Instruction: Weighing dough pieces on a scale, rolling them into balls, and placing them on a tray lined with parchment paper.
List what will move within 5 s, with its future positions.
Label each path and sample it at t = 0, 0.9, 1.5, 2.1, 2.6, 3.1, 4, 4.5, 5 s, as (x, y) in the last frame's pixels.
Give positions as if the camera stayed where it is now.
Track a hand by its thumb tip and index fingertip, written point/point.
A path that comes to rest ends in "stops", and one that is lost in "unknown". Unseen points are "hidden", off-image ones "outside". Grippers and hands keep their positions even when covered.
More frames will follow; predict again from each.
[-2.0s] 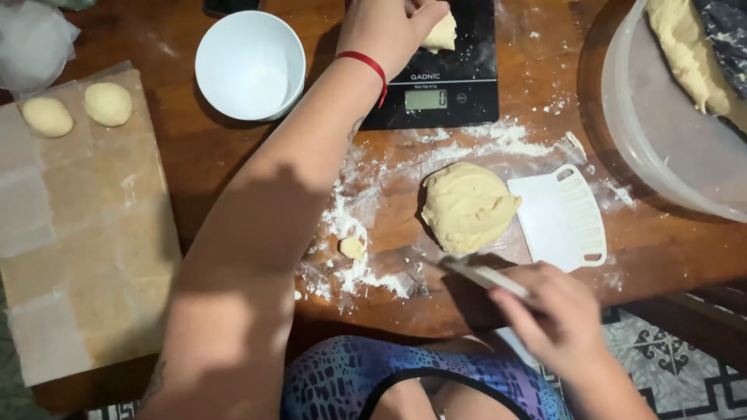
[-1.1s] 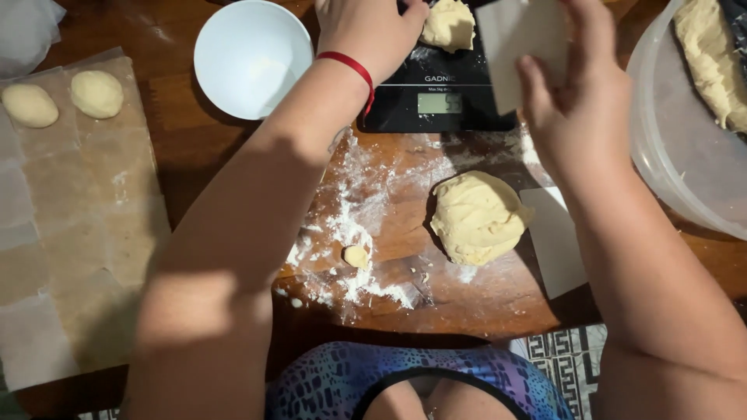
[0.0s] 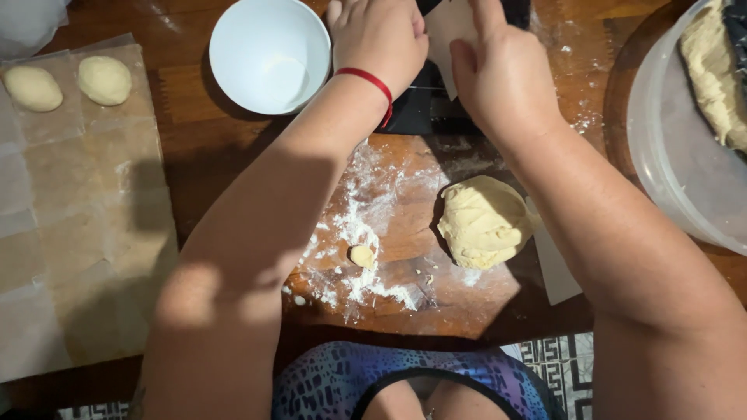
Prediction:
white plastic dough scraper: (451, 41) (587, 263) (597, 283) (538, 238) (504, 277) (488, 242) (542, 282) (599, 253) (582, 246)
dough portion: hidden (461, 43) hidden hidden hidden hidden hidden hidden (459, 27)
small dough scrap: (362, 254) (370, 261) (425, 260) (411, 230) (400, 207) (400, 212) stops
cut wedge of dough: hidden hidden hidden hidden hidden hidden (450, 292) (420, 267) (420, 267)
left hand: (409, 31)/(413, 46) (374, 273)/(367, 268) (424, 272)/(427, 264) (413, 231)/(411, 239) (433, 263)/(428, 268) (396, 254)/(396, 261) (439, 294)/(436, 285) (448, 278)/(429, 251) (469, 50)/(451, 18)
right hand: (465, 51)/outside (601, 280)/(648, 239) (607, 308)/(662, 277) (525, 255)/(537, 222) (498, 294)/(521, 249) (510, 248)/(503, 243) (553, 298)/(585, 275) (623, 263)/(669, 245) (598, 250)/(625, 232)

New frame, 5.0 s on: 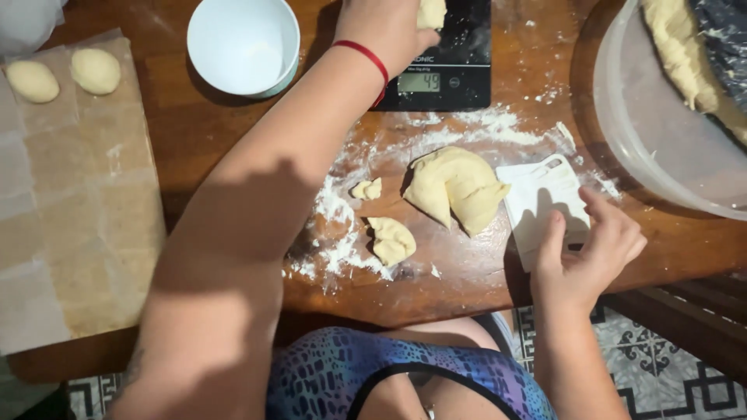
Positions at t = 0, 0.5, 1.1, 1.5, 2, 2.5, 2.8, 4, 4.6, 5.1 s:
dough portion: (431, 14) (365, 87) (311, 219) (322, 232) (318, 173) (316, 180) (326, 175) (296, 185) (329, 179) (309, 168)
left hand: (436, 32)/(416, 2) (338, 99)/(331, 82) (292, 228)/(301, 220) (304, 228)/(310, 202) (320, 181)/(314, 147) (312, 173)/(316, 156) (307, 173)/(284, 151) (284, 183)/(323, 154) (304, 183)/(332, 159) (318, 194)/(312, 137)
right hand: (560, 213)/(584, 193) (561, 207)/(585, 195) (549, 234)/(562, 211) (389, 222)/(393, 184) (323, 165)/(333, 136) (328, 181)/(328, 144) (329, 187)/(330, 163) (299, 215)/(313, 182) (342, 175)/(345, 149) (329, 183)/(329, 164)

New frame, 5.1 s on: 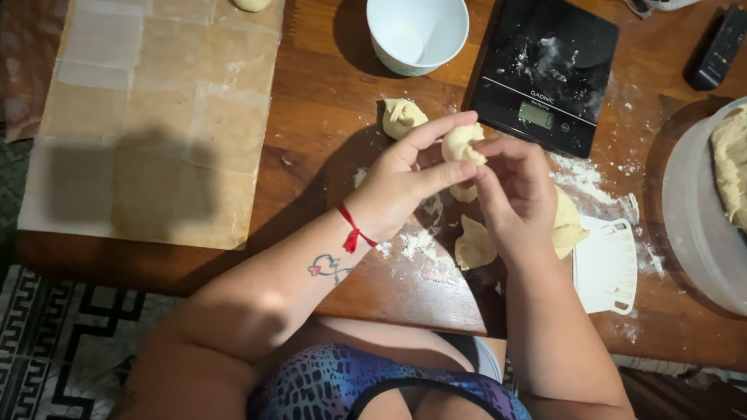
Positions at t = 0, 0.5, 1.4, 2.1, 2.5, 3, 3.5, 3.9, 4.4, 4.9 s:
dough portion: (463, 146) (452, 154) (450, 161) (477, 144) (453, 151) (444, 159) (468, 159) (462, 146) (447, 163) (451, 179)
left hand: (475, 170)/(471, 120) (464, 158)/(471, 132) (458, 144)/(466, 133) (457, 143)/(446, 128) (465, 163)/(458, 127) (466, 169)/(469, 156) (471, 177)/(470, 139) (468, 164)/(467, 124) (448, 141)/(465, 143) (452, 146)/(470, 139)
right hand: (475, 166)/(483, 149) (445, 180)/(484, 152) (441, 182)/(461, 151) (493, 163)/(520, 138) (450, 184)/(501, 141) (456, 170)/(475, 157) (490, 168)/(494, 156) (472, 173)/(480, 158) (441, 190)/(460, 167) (457, 188)/(462, 168)

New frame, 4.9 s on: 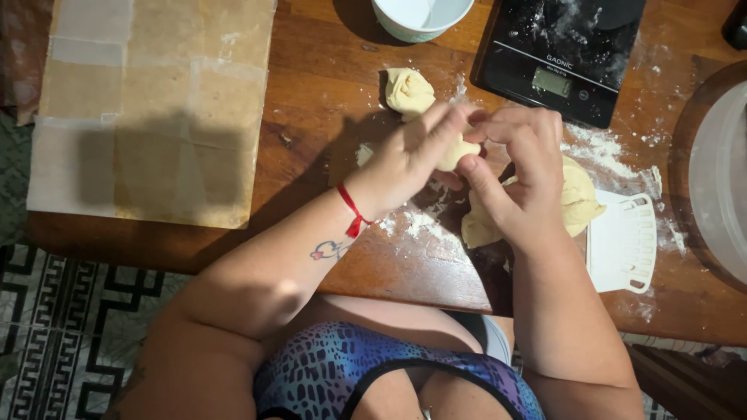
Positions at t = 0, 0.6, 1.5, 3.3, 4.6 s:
left hand: (457, 115)/(480, 109) (469, 133)/(461, 157) (447, 122)/(490, 99) unknown
right hand: (463, 161)/(470, 140) (458, 160)/(476, 140) (448, 172)/(443, 123) (381, 231)/(376, 212) (371, 207)/(376, 191)

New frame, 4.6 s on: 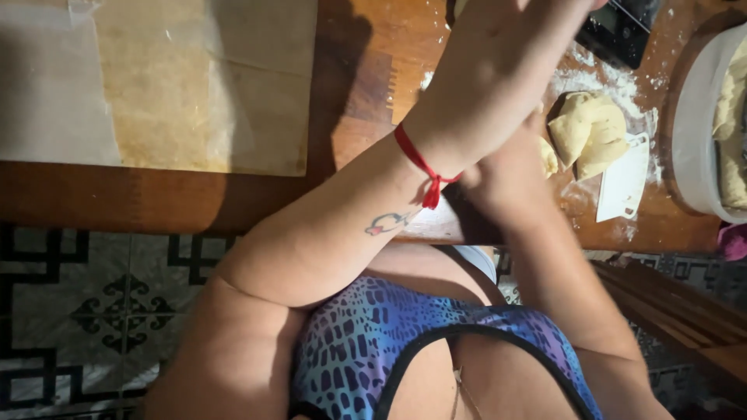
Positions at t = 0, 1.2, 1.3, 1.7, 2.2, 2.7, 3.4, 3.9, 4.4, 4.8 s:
dough portion: hidden (500, 165) (498, 170) (509, 174) (497, 168) outside outside stops
dough portion: (492, 15) (492, 15) (492, 15) (492, 15) (492, 15) (492, 15) (492, 15) (500, 39) (526, 113) (599, 100)
left hand: outside/(594, 7) outside (631, 14)/outside (491, 193)/(531, 149) (476, 181)/(509, 143) outside outside (500, 66)/(510, 39) (529, 115)/(530, 75) (607, 68)/(590, 78)
right hand: (461, 148)/(447, 131) (487, 189)/(513, 117) (520, 201)/(539, 135) (599, 208)/(608, 195) (579, 202)/(588, 192) (575, 202)/(585, 188) (578, 198)/(588, 192) (592, 202)/(599, 193) (617, 192)/(628, 186) (636, 105)/(642, 69)

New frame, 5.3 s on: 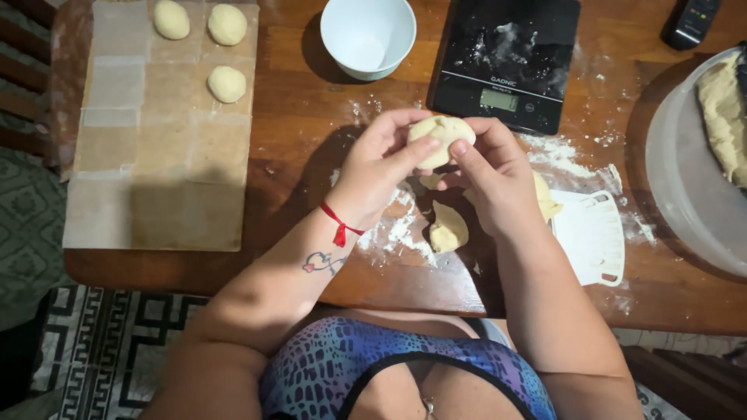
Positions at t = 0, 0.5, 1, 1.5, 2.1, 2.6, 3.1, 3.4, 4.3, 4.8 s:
dough portion: (440, 139) (436, 141) (425, 136) (416, 141) (440, 138) (433, 131) (427, 147) (417, 149) (425, 140) (421, 145)
left hand: (439, 141)/(429, 120) (420, 128)/(405, 119) (442, 156)/(430, 116) (424, 136)/(432, 115) (433, 146)/(439, 131) (430, 139)/(432, 116) (425, 137)/(439, 122) (423, 138)/(435, 121) (438, 150)/(436, 118) (434, 147)/(443, 134)
right hand: (454, 142)/(452, 125) (448, 153)/(456, 130) (436, 151)/(442, 136) (417, 162)/(435, 130) (460, 137)/(459, 122) (435, 153)/(444, 133) (413, 165)/(430, 128) (412, 170)/(439, 126) (428, 151)/(440, 140) (423, 161)/(443, 139)

